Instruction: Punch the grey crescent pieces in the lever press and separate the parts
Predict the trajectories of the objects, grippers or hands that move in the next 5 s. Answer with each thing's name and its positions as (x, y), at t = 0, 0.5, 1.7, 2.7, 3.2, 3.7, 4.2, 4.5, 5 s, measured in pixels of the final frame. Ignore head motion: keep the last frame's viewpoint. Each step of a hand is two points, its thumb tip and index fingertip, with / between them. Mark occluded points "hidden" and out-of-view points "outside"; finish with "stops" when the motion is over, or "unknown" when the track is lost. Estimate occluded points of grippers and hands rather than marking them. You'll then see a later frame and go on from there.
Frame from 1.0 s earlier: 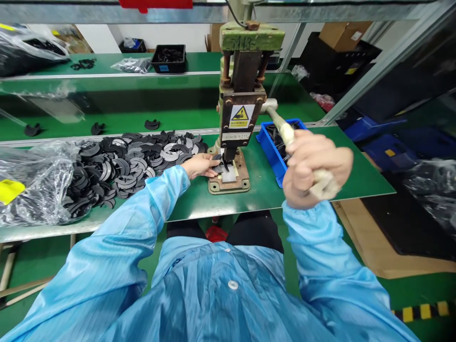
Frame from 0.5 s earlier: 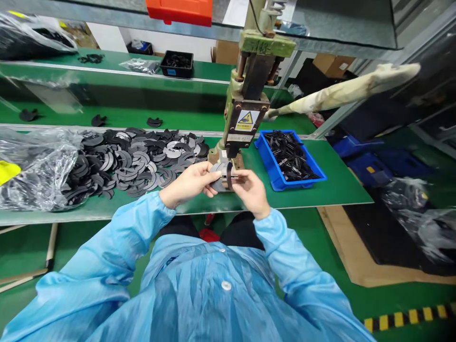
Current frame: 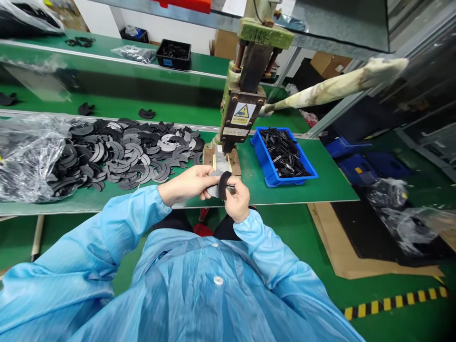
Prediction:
tape-wrapped press lever: (331, 89) (331, 89) (331, 89) (331, 89) (331, 89) (331, 89) (339, 88) (335, 105) (276, 146)
grey crescent piece: (220, 184) (219, 185) (196, 116) stops
small black plastic strip: hidden hidden hidden hidden (279, 168) (233, 195) (223, 158) stops
left hand: (230, 177)/(214, 183) (222, 184)/(212, 173) (185, 101)/(183, 108) (205, 185)/(201, 187) (209, 186)/(207, 184) (222, 205)/(226, 199) (213, 160)/(215, 159) (215, 162)/(221, 160) (211, 174)/(215, 168)
right hand: (223, 187)/(221, 184) (221, 194)/(219, 192) (255, 182)/(251, 179) (282, 164)/(280, 160) (271, 172)/(272, 170) (225, 203)/(226, 199) (350, 114)/(346, 82) (342, 99)/(320, 113) (269, 174)/(272, 180)

